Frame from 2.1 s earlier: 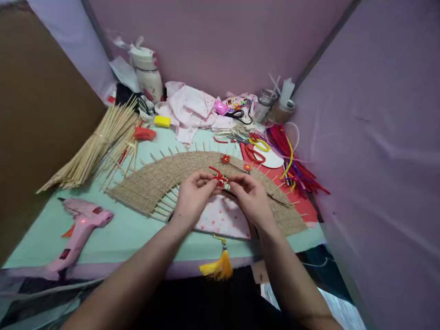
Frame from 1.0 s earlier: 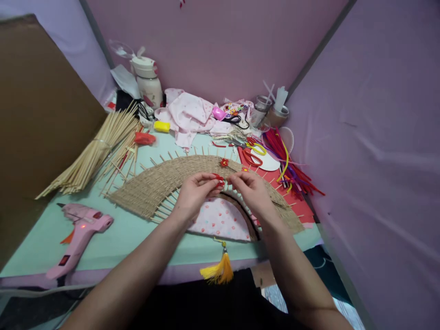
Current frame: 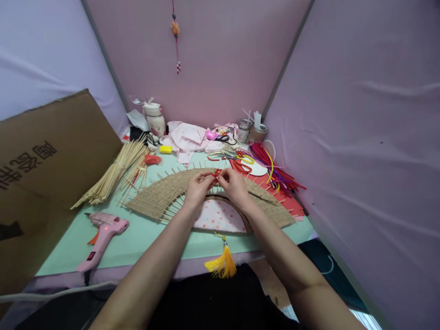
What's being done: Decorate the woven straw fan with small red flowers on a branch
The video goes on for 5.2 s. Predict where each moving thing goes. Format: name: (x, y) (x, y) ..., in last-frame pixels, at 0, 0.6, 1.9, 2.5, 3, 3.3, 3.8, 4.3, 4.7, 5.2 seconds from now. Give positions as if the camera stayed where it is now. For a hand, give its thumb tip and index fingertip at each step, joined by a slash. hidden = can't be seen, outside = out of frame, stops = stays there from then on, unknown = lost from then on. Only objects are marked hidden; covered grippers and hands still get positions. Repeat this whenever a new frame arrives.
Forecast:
red pipe-cleaner flower with stem: (216, 175) (213, 177) (212, 182) stops
left hand: (218, 177)/(215, 174) (213, 175)/(211, 176) (213, 186)/(211, 174) (209, 185)/(211, 178) (213, 184)/(211, 176) (213, 187)/(214, 182) (212, 185)/(210, 181) (210, 184)/(209, 181) (209, 184)/(209, 182) (213, 187)/(211, 184)
right hand: (219, 176)/(218, 179) (218, 177)/(219, 180) (210, 184)/(213, 185) (210, 185)/(212, 184) (216, 183)/(215, 185) (215, 185)/(213, 184) (211, 186)/(209, 189) (217, 184)/(215, 181) (214, 186)/(211, 180) (214, 183)/(209, 186)

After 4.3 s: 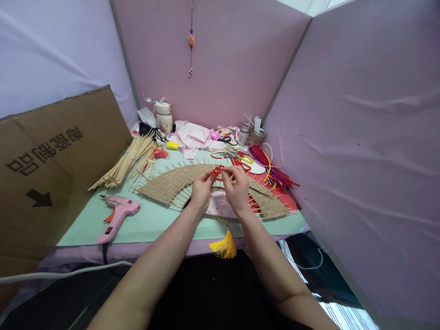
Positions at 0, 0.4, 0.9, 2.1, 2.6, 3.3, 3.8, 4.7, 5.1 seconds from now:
red pipe-cleaner flower with stem: (216, 172) (215, 173) (217, 174) (223, 181) (227, 185) (224, 176) (219, 173) (225, 184) (226, 183)
left hand: (218, 173)/(216, 171) (217, 172)/(216, 172) (220, 175)/(217, 174) (225, 178)/(225, 179) (232, 185)/(230, 187) (222, 178)/(224, 178) (222, 175)/(220, 175) (228, 185)/(231, 184) (228, 186)/(229, 185)
right hand: (224, 172)/(221, 171) (221, 173)/(219, 169) (220, 172)/(216, 176) (226, 177)/(229, 183) (228, 180)/(228, 184) (224, 176)/(226, 179) (231, 170)/(226, 167) (226, 185)/(225, 184) (224, 188)/(223, 181)

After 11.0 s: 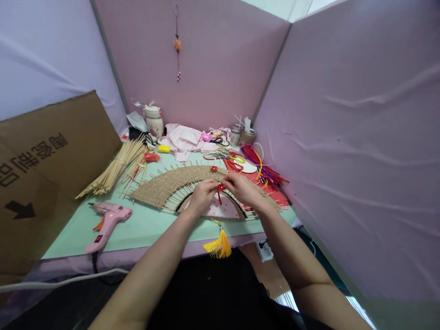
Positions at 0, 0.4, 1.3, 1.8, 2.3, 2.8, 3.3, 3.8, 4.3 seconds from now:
red pipe-cleaner flower with stem: (221, 188) (221, 187) (213, 178) (214, 178) (219, 178) (218, 179) (219, 182) (219, 183) (211, 175)
left hand: (217, 188)/(223, 192) (218, 188)/(224, 193) (213, 181)/(214, 184) (212, 183)/(210, 190) (218, 183)/(220, 185) (217, 181)/(219, 181) (218, 183)/(222, 182) (218, 183)/(222, 184) (212, 178)/(213, 177)
right hand: (224, 182)/(223, 187) (221, 182)/(221, 186) (217, 181)/(216, 179) (217, 180)/(217, 184) (222, 183)/(221, 184) (223, 175)/(223, 179) (219, 177)/(222, 183) (218, 176)/(222, 183) (216, 177)/(218, 183)

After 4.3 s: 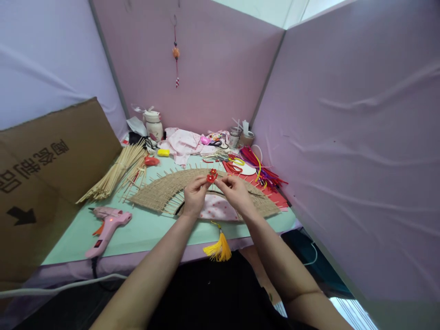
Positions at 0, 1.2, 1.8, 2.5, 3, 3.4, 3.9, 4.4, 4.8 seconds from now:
red pipe-cleaner flower with stem: (210, 178) (200, 183) (201, 184) (205, 181) (191, 178) (191, 178) (193, 175) (198, 175) (200, 176)
small red-handled cutters: hidden hidden hidden hidden (233, 158) (228, 156) (232, 177) (215, 183) (215, 183)
left hand: (211, 181)/(212, 180) (209, 180)/(209, 176) (211, 181)/(210, 178) (213, 182)/(210, 178) (200, 176)/(195, 174) (194, 175)/(190, 174) (195, 173)/(192, 171) (205, 177)/(201, 171) (208, 178)/(204, 174)
right hand: (215, 180)/(217, 186) (227, 169)/(226, 171) (232, 175)/(229, 177) (213, 184)/(213, 186) (231, 150)/(233, 148) (230, 152)/(232, 149) (228, 180)/(226, 175) (216, 191)/(213, 180) (216, 190)/(211, 179)

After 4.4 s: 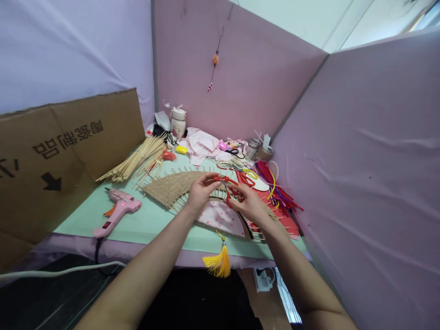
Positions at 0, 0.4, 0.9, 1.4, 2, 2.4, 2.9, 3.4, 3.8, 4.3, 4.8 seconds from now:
left hand: (222, 183)/(218, 176) (224, 185)/(221, 179) (221, 183)/(217, 179) (221, 182)/(218, 177) (222, 183)/(220, 181) stops
right hand: (229, 199)/(227, 187) (229, 198)/(226, 186) (228, 198)/(223, 193) (228, 197)/(225, 193) (222, 198)/(222, 196) (222, 200)/(220, 200) (220, 197)/(220, 200) (219, 197)/(229, 203) (219, 198)/(229, 206) (218, 197)/(225, 202) (215, 201)/(223, 204)

